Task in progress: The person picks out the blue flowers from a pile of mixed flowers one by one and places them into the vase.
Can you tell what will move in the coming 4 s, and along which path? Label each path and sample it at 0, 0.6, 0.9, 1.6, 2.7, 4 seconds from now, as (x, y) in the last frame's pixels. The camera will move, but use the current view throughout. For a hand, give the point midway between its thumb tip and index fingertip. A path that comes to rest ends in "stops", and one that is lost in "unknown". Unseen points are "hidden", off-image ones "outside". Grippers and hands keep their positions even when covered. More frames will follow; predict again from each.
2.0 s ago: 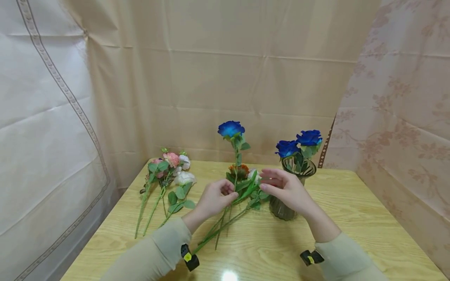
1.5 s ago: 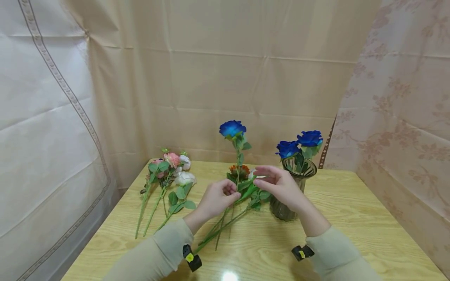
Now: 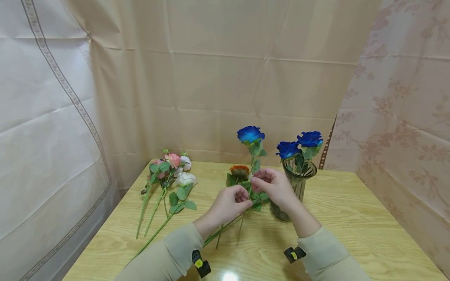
blue rose: (253, 153) (271, 135) (288, 126) (331, 103) (387, 78) (359, 113)
left hand: (252, 201) (249, 185) (251, 181) (259, 169) (274, 157) (279, 170)
right hand: (252, 178) (266, 163) (282, 153) (318, 132) (360, 110) (337, 138)

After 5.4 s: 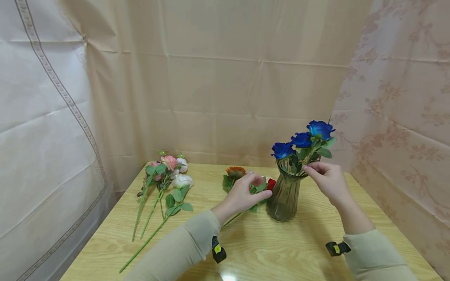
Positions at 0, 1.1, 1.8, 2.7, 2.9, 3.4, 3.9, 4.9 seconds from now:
blue rose: (316, 146) (318, 147) (317, 147) (322, 142) (327, 143) (312, 156) (311, 155) (324, 160)
left hand: (268, 187) (268, 179) (270, 183) (270, 182) (270, 182) (270, 186) (264, 187) (259, 189)
right hand: (304, 169) (325, 161) (311, 160) (317, 150) (319, 154) (310, 166) (307, 168) (306, 179)

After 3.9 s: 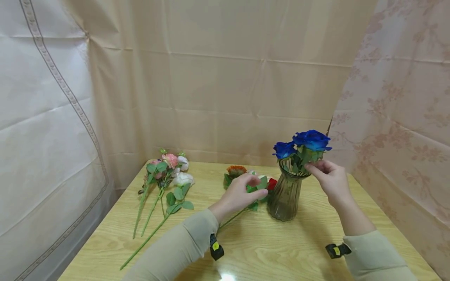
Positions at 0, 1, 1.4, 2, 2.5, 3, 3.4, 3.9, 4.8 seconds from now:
blue rose: (313, 155) (326, 160) stops
left hand: (265, 187) (260, 188) (252, 191) (233, 185) (214, 173) (188, 162) (166, 163) (151, 177) (143, 204)
right hand: (308, 168) (307, 179) (300, 181) (293, 180) stops

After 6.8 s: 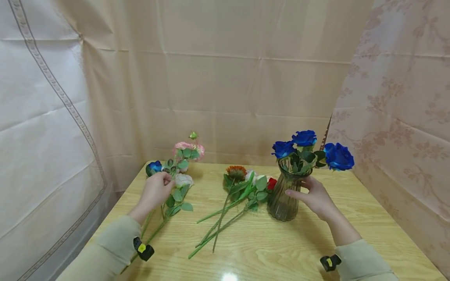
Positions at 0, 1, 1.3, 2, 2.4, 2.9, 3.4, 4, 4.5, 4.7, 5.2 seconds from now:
pink flower sprig: (180, 163) (210, 178) stops
left hand: (174, 182) (204, 200) (206, 204) (204, 195) (195, 179) (180, 171) (167, 171) (157, 185) (158, 198) (159, 201) (157, 206)

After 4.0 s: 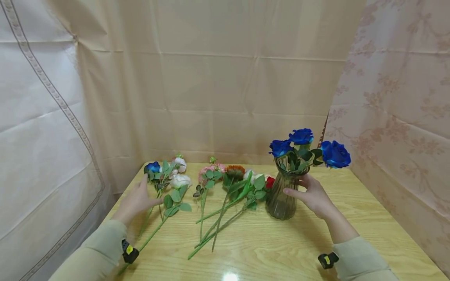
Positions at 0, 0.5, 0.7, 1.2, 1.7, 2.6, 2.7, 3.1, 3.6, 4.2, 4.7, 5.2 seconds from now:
white flower sprig: (167, 173) (167, 173) (167, 173) (167, 173) (166, 173) (167, 156) (169, 153) (187, 155) (206, 157) (217, 170) stops
left hand: (155, 186) (157, 199) (158, 202) (155, 207) (152, 206) (159, 192) (162, 189) (179, 189) (201, 194) (210, 205) (212, 204) (199, 179)

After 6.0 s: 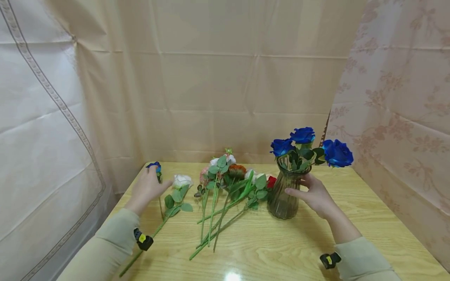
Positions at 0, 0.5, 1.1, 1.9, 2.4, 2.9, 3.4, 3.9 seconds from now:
blue rose: (157, 172) (157, 172) (157, 172) (157, 178) (155, 178) (158, 175) (165, 154) (185, 147)
left hand: (165, 173) (158, 189) (160, 204) (153, 204) (152, 207) (154, 202) (166, 187) (188, 183)

